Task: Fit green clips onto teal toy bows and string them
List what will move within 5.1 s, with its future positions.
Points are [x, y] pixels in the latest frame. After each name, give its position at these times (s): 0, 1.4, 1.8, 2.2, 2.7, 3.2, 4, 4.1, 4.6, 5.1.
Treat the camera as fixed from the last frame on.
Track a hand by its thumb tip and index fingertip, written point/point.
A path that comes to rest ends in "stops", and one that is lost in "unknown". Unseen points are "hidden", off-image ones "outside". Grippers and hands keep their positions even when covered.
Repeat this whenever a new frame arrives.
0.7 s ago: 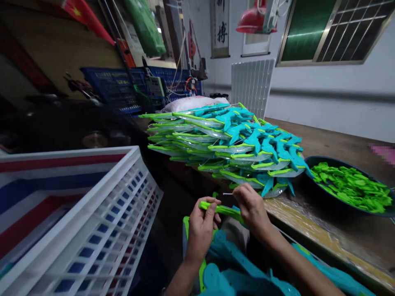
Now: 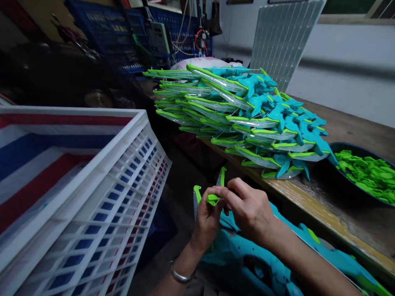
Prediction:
teal toy bow with green tips: [299, 237] [313, 247] [318, 250] [315, 253] [316, 254] [314, 253] stops
white string: [315, 251] [313, 233] [329, 228] [321, 232] [322, 233] [320, 231] [318, 230] stops
left hand: [224, 197]/[225, 196] [225, 196]/[225, 185] [227, 189]/[229, 182] [222, 186]/[226, 192] [223, 188]/[227, 191] unknown
right hand: [230, 197]/[218, 193] [220, 202]/[216, 197] [241, 180]/[238, 184] [232, 188]/[230, 191] [221, 185]/[229, 189] [225, 189]/[229, 194] [230, 185]/[232, 190] [229, 185]/[232, 190] [229, 189]/[226, 194] [234, 187]/[233, 192]

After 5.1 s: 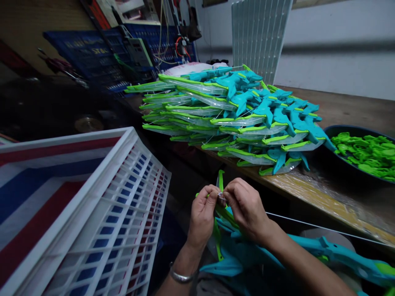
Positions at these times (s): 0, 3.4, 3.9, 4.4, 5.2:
teal toy bow with green tips: [324, 249] [237, 79] stops
teal toy bow with green tips: hidden hidden hidden [281, 245] [301, 229]
flat green clip: hidden hidden [380, 159] [361, 206] [336, 244]
white string: [315, 227] hidden hidden hidden [249, 89]
right hand: [226, 193]/[225, 199] [382, 144]/[381, 145] [371, 158]/[377, 160] [362, 210]/[357, 202] [340, 247]/[338, 238]

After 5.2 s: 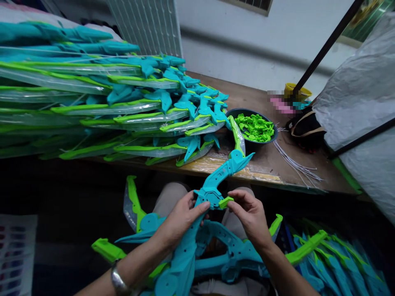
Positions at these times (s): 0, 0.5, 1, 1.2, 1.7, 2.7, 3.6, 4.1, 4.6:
teal toy bow with green tips: [207, 203] [208, 199] [209, 196] [209, 195] [211, 193] [211, 202] hidden hidden hidden
flat green clip: [226, 201] [228, 198] [231, 196] [229, 195] [219, 192] [217, 200] hidden hidden hidden
left hand: [215, 201]/[208, 200] [216, 199]/[211, 195] [217, 196]/[213, 193] [216, 195]/[212, 190] [218, 194]/[214, 188] [217, 199]/[212, 198] unknown
right hand: [228, 202]/[228, 196] [228, 201]/[228, 202] [231, 200]/[224, 188] [231, 195]/[231, 192] [223, 191]/[227, 194] [218, 199]/[219, 194] [241, 203]/[239, 200] [255, 133]/[254, 133] [252, 126]/[251, 126]

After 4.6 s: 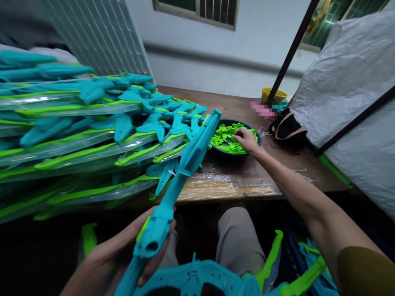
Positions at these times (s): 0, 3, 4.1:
white string: hidden [267, 156] [274, 161]
right hand: [234, 137]/[234, 137] [265, 165]/[263, 166] [278, 165]/[277, 164]

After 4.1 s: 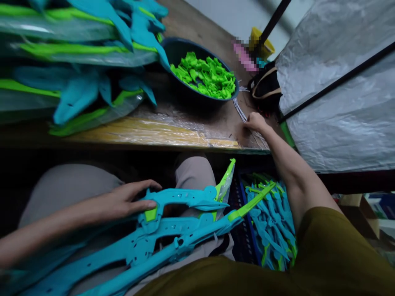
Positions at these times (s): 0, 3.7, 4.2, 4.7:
teal toy bow with green tips: hidden [141, 209] [141, 212] [134, 229]
white string: [244, 120] [241, 152] hidden hidden
right hand: [247, 124]/[247, 123] [241, 151]/[241, 156] unknown

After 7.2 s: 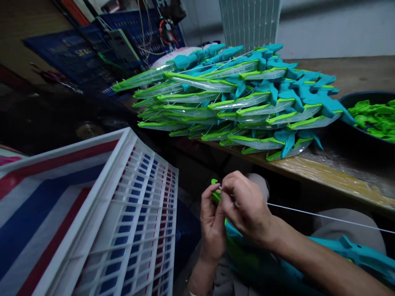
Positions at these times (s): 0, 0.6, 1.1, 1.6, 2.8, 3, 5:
white string: [321, 216] [326, 219] [328, 221] [324, 220] [323, 218] [323, 219] hidden
left hand: [225, 202]/[216, 187] [222, 199]/[222, 200] [220, 201]/[223, 202] [223, 197]/[225, 200] [225, 195]/[225, 203] [227, 192]/[224, 205] unknown
right hand: [225, 189]/[224, 197] [228, 199]/[228, 204] [225, 200]/[227, 203] [230, 198]/[229, 204] [231, 197]/[229, 203] [236, 196]/[234, 203] [310, 253]/[313, 260]

